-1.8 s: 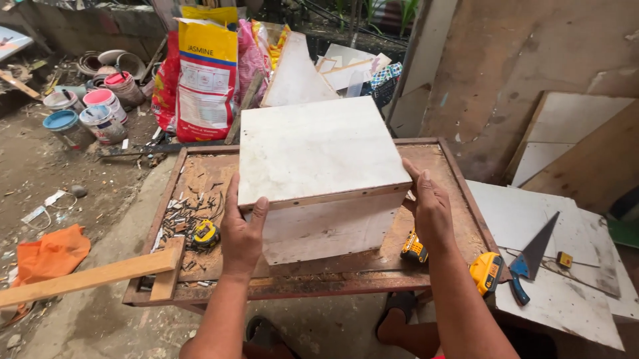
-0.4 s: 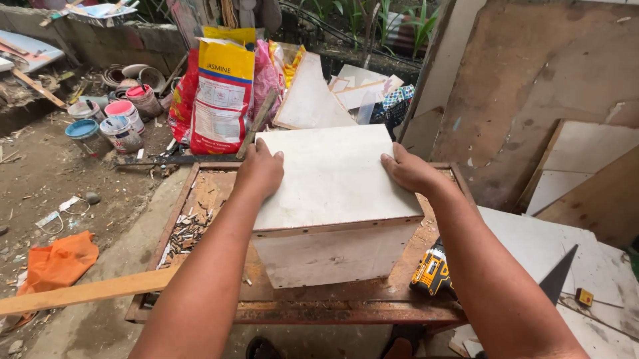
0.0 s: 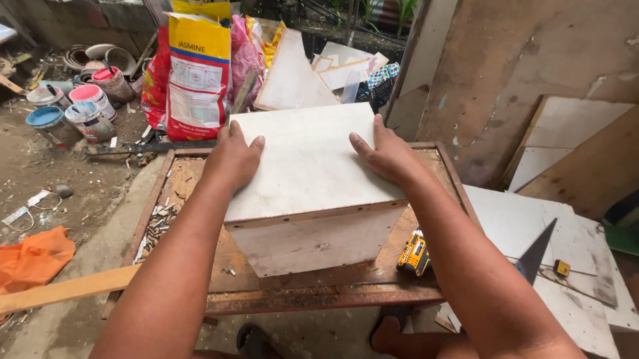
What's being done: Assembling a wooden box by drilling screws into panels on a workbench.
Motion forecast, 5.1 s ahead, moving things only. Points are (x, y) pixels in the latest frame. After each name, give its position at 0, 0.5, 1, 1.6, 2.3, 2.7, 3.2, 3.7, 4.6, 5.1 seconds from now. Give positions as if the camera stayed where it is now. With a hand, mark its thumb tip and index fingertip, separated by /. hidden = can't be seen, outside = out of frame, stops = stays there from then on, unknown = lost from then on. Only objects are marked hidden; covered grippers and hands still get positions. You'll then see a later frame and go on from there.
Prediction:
white wooden box: (313, 187) (311, 188) (314, 188) (317, 186) (314, 186) (317, 188) (315, 187) (320, 186) (320, 243) (322, 277)
left hand: (257, 136)/(232, 126) (262, 136)/(232, 127) (261, 136)/(226, 132) (264, 138)/(227, 132) (265, 120)/(226, 109) (271, 118)/(242, 113) (271, 115)/(244, 109) (270, 116)/(256, 112) (259, 180)/(230, 147) (253, 275)/(217, 247)
right hand: (354, 132)/(379, 117) (354, 137)/(380, 120) (352, 138)/(377, 121) (351, 138)/(378, 121) (353, 137)/(378, 120) (353, 138)/(378, 121) (340, 116)/(348, 101) (346, 114)/(349, 101) (380, 177)/(388, 142) (422, 255)/(425, 219)

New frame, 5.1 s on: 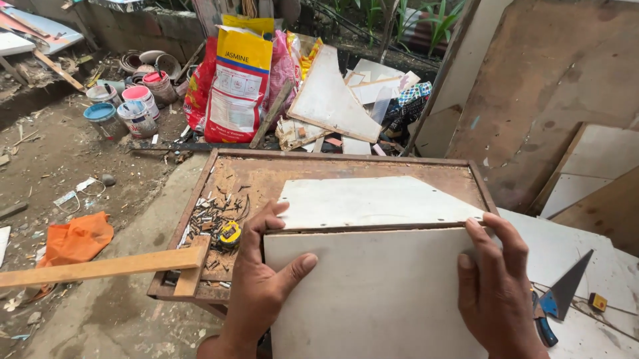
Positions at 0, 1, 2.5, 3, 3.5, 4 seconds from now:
white wooden box: (371, 267) (379, 267) (366, 196) stops
left hand: (311, 258)/(282, 230) (299, 268)/(286, 249) (294, 124)/(294, 124) (294, 125)/(295, 125) stops
right hand: (466, 258)/(472, 225) (484, 266)/(497, 221) (423, 124)/(420, 120) stops

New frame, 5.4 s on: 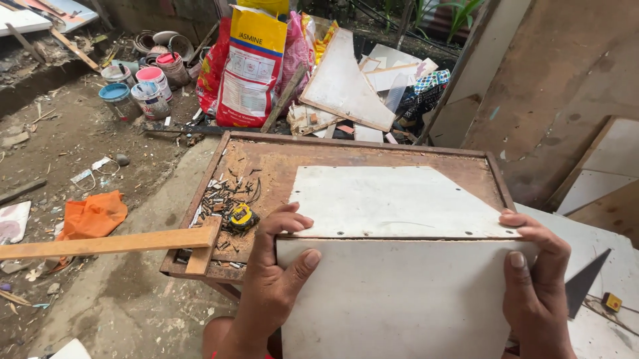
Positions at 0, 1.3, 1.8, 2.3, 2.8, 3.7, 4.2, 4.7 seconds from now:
white wooden box: (397, 261) (385, 212) (376, 182) stops
left hand: (313, 253)/(302, 232) (306, 130)/(307, 124) (307, 107)/(306, 103) stops
right hand: (519, 254)/(520, 235) (471, 136)/(471, 116) (443, 110)/(441, 103) stops

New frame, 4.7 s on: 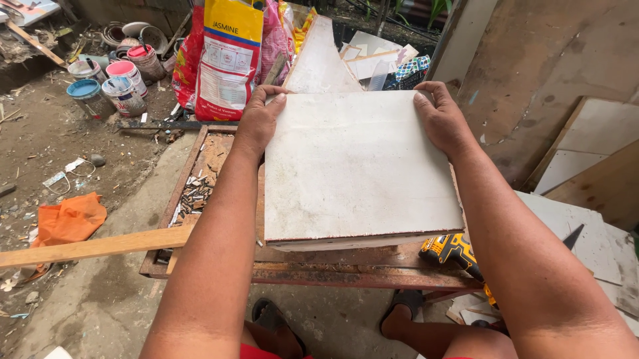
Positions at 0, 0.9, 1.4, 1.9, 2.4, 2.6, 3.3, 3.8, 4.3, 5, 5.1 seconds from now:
white wooden box: (359, 170) (357, 170) (358, 171) (359, 172) (363, 192) (365, 200) (369, 200) (367, 200) (361, 181) (374, 250) (377, 249)
left hand: (282, 96)/(285, 92) (281, 95)/(283, 92) (281, 96)/(284, 93) (279, 99)/(281, 96) (274, 113)/(278, 108) (275, 121)/(278, 117) (290, 122)/(280, 117) (271, 120)/(282, 123) (272, 105)/(280, 105) (276, 196)/(277, 187) (279, 225)/(281, 217)
right hand: (420, 95)/(416, 87) (419, 95)/(414, 88) (420, 93)/(414, 89) (421, 94)/(414, 90) (449, 103)/(429, 100) (451, 110)/(436, 105) (441, 115)/(435, 107) (442, 116)/(435, 109) (432, 100)/(423, 94) (483, 184)/(471, 169) (491, 210)/(481, 199)

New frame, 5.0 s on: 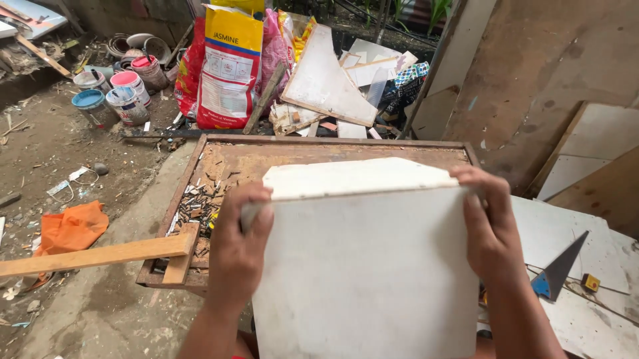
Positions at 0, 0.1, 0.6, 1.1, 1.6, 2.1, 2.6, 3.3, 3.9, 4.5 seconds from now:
white wooden box: (364, 259) (366, 258) (369, 264) (371, 262) (371, 265) (371, 260) (371, 255) (361, 257) (356, 179) (358, 176)
left hand: (266, 205)/(267, 196) (267, 234)/(269, 226) (262, 264)/(266, 257) (267, 287)/(267, 281) (269, 292)/(268, 289) (266, 282)/(268, 278) (267, 270)/(264, 249) (268, 195)/(265, 177) (275, 111)/(276, 104) (277, 107)/(279, 108)
right hand: (474, 192)/(463, 177) (482, 218)/(472, 207) (493, 245)/(483, 239) (496, 264)/(499, 255) (496, 266)/(496, 261) (495, 257)/(495, 253) (494, 246)/(500, 226) (468, 177)/(456, 166) (416, 101)/(409, 104) (412, 98)/(406, 102)

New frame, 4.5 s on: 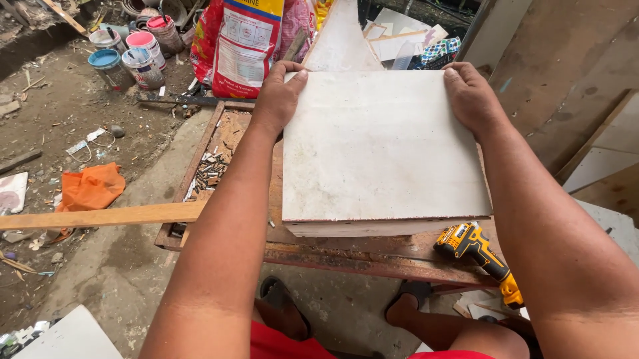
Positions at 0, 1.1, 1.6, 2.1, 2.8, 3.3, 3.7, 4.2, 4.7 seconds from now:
white wooden box: (381, 152) (379, 152) (386, 189) (393, 243) (397, 253) (395, 255) (400, 254) (393, 243) (390, 160)
left hand: (302, 73)/(304, 74) (298, 68)/(300, 75) (297, 96)/(296, 92) (298, 227)/(270, 180) (294, 294)/(289, 252) (295, 298)/(290, 259) unknown
right hand: (448, 71)/(441, 76) (452, 68)/(445, 77) (481, 95)/(465, 91) (539, 213)/(517, 202) (554, 278)/(534, 260) (551, 282)/(534, 265) (552, 284)/(537, 267) (521, 167)/(508, 157) (469, 78)/(460, 81)

